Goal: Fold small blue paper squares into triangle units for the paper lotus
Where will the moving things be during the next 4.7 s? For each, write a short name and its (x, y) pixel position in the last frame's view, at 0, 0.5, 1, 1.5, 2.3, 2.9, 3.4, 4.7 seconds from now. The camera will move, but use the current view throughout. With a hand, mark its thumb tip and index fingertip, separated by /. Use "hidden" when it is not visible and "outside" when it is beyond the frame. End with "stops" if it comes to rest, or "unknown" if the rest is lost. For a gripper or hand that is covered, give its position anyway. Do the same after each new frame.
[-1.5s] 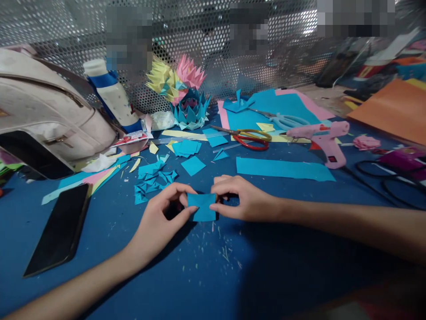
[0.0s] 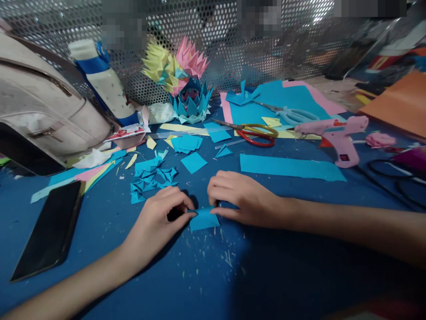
left hand: (193, 209)/(193, 213) (185, 232)/(204, 227) (185, 234)/(201, 233) (188, 238)/(197, 234) (191, 244)/(197, 232) (192, 258)/(202, 234) (195, 262)/(205, 234) (193, 227)/(201, 220)
right hand: (209, 213)/(215, 207) (220, 230)/(208, 224) (222, 233)/(209, 226) (222, 233)/(210, 224) (223, 233)/(209, 224) (211, 241)/(193, 219) (214, 224)/(210, 215) (213, 227)/(204, 216)

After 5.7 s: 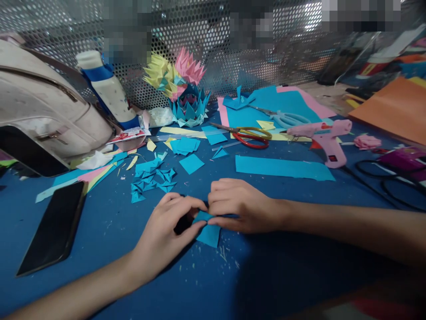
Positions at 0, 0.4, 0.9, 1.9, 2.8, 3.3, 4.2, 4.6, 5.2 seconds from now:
small blue paper square: (208, 228) (203, 211) (202, 214) (204, 213) (205, 212) (205, 213) (201, 214) (202, 212) (199, 214)
left hand: (203, 215)/(207, 211) (194, 208)/(198, 196) (189, 205)/(195, 210) (187, 227)/(200, 222) (188, 224)/(200, 221) (190, 223)/(202, 216) (190, 242)/(200, 222) (194, 239)/(202, 222) (188, 236)/(203, 222)
right hand: (208, 226)/(214, 221) (206, 207)/(219, 212) (209, 203)/(204, 208) (211, 215)/(199, 212) (212, 207)/(198, 210) (212, 208)/(198, 210) (209, 221)/(197, 212) (217, 215)/(212, 214) (205, 217)/(198, 211)

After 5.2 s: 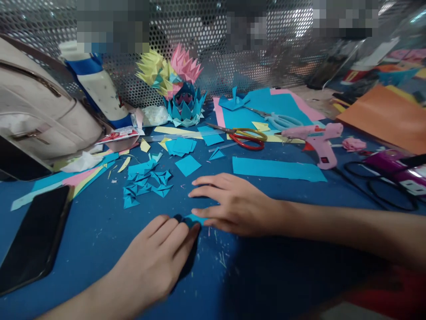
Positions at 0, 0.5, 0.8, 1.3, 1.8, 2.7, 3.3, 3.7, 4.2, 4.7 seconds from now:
small blue paper square: (197, 220) (199, 217) (202, 218) (199, 212) (205, 225) stops
left hand: (187, 244)/(201, 227) (198, 222)/(195, 211) (195, 209)/(196, 210) (193, 206)/(192, 191) (192, 224)/(203, 224) (189, 233)/(201, 223) (190, 234)/(201, 223) (190, 232)/(200, 223) (189, 236)/(200, 224) (190, 239)/(202, 223)
right hand: (204, 223)/(196, 216) (204, 227)/(201, 207) (204, 218)/(204, 209) (209, 210)/(221, 212) (206, 210)/(218, 213) (211, 218)/(203, 217) (212, 217)/(204, 217) (211, 216)/(204, 217) (210, 216)/(205, 217) (209, 221)/(204, 218)

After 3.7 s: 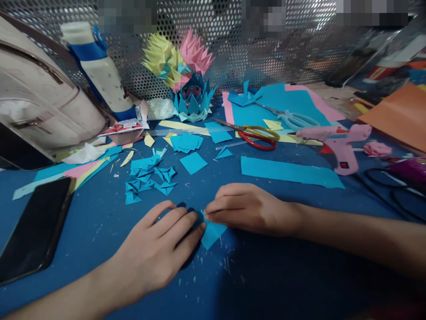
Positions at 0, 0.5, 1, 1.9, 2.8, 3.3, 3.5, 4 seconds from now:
small blue paper square: (211, 231) (212, 231) (211, 232) (210, 232) (212, 233) (219, 227) stops
left hand: (194, 236)/(205, 226) (193, 240)/(205, 226) (194, 243)/(207, 225) (189, 239)/(209, 224) (196, 226)/(204, 222) (199, 234)/(213, 226) (197, 231)/(215, 227) (198, 244)/(217, 233)
right hand: (218, 220)/(210, 220) (217, 220)/(210, 220) (215, 225)/(209, 221) (214, 227)/(203, 215) (221, 224)/(214, 220) (215, 216)/(204, 206) (215, 217)/(215, 211) (212, 216)/(230, 216)

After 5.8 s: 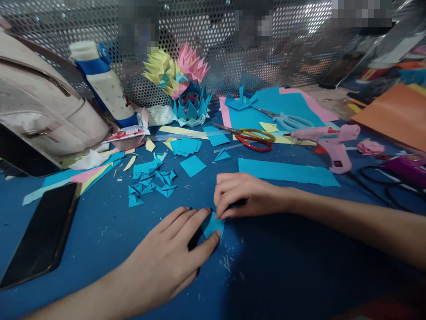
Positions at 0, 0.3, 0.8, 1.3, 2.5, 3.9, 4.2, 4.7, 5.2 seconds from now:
left hand: (193, 250)/(219, 235) (195, 252)/(219, 235) (199, 254)/(219, 235) (197, 254)/(219, 235) (200, 256)/(220, 235) (193, 253)/(218, 236) stops

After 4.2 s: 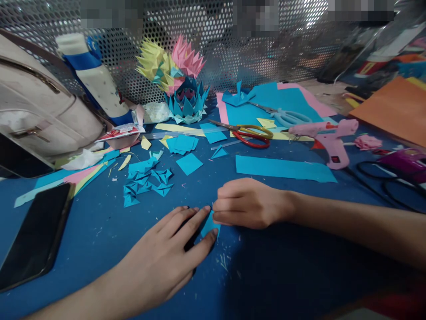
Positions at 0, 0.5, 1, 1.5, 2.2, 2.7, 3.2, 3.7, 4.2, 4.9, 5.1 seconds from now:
small blue paper square: (210, 225) (210, 225) (211, 225) (210, 225) (209, 222) (211, 223) (215, 237) (214, 246) (210, 246) stops
left hand: (190, 251)/(214, 234) (191, 253)/(214, 236) (192, 252)/(216, 235) (190, 253)/(216, 236) (195, 257)/(217, 233) (191, 248)/(215, 232) (198, 235)/(217, 228) (209, 235)/(213, 227) (214, 227)/(214, 227) stops
right hand: (219, 218)/(218, 217) (218, 221)/(219, 218) (223, 216)/(220, 218) (227, 218)/(248, 216) (222, 214)/(240, 213) (217, 203)/(224, 210) (218, 202)/(224, 206) (227, 255)/(224, 241) (224, 255)/(229, 241) (227, 250)/(227, 242) (227, 251)/(227, 242)

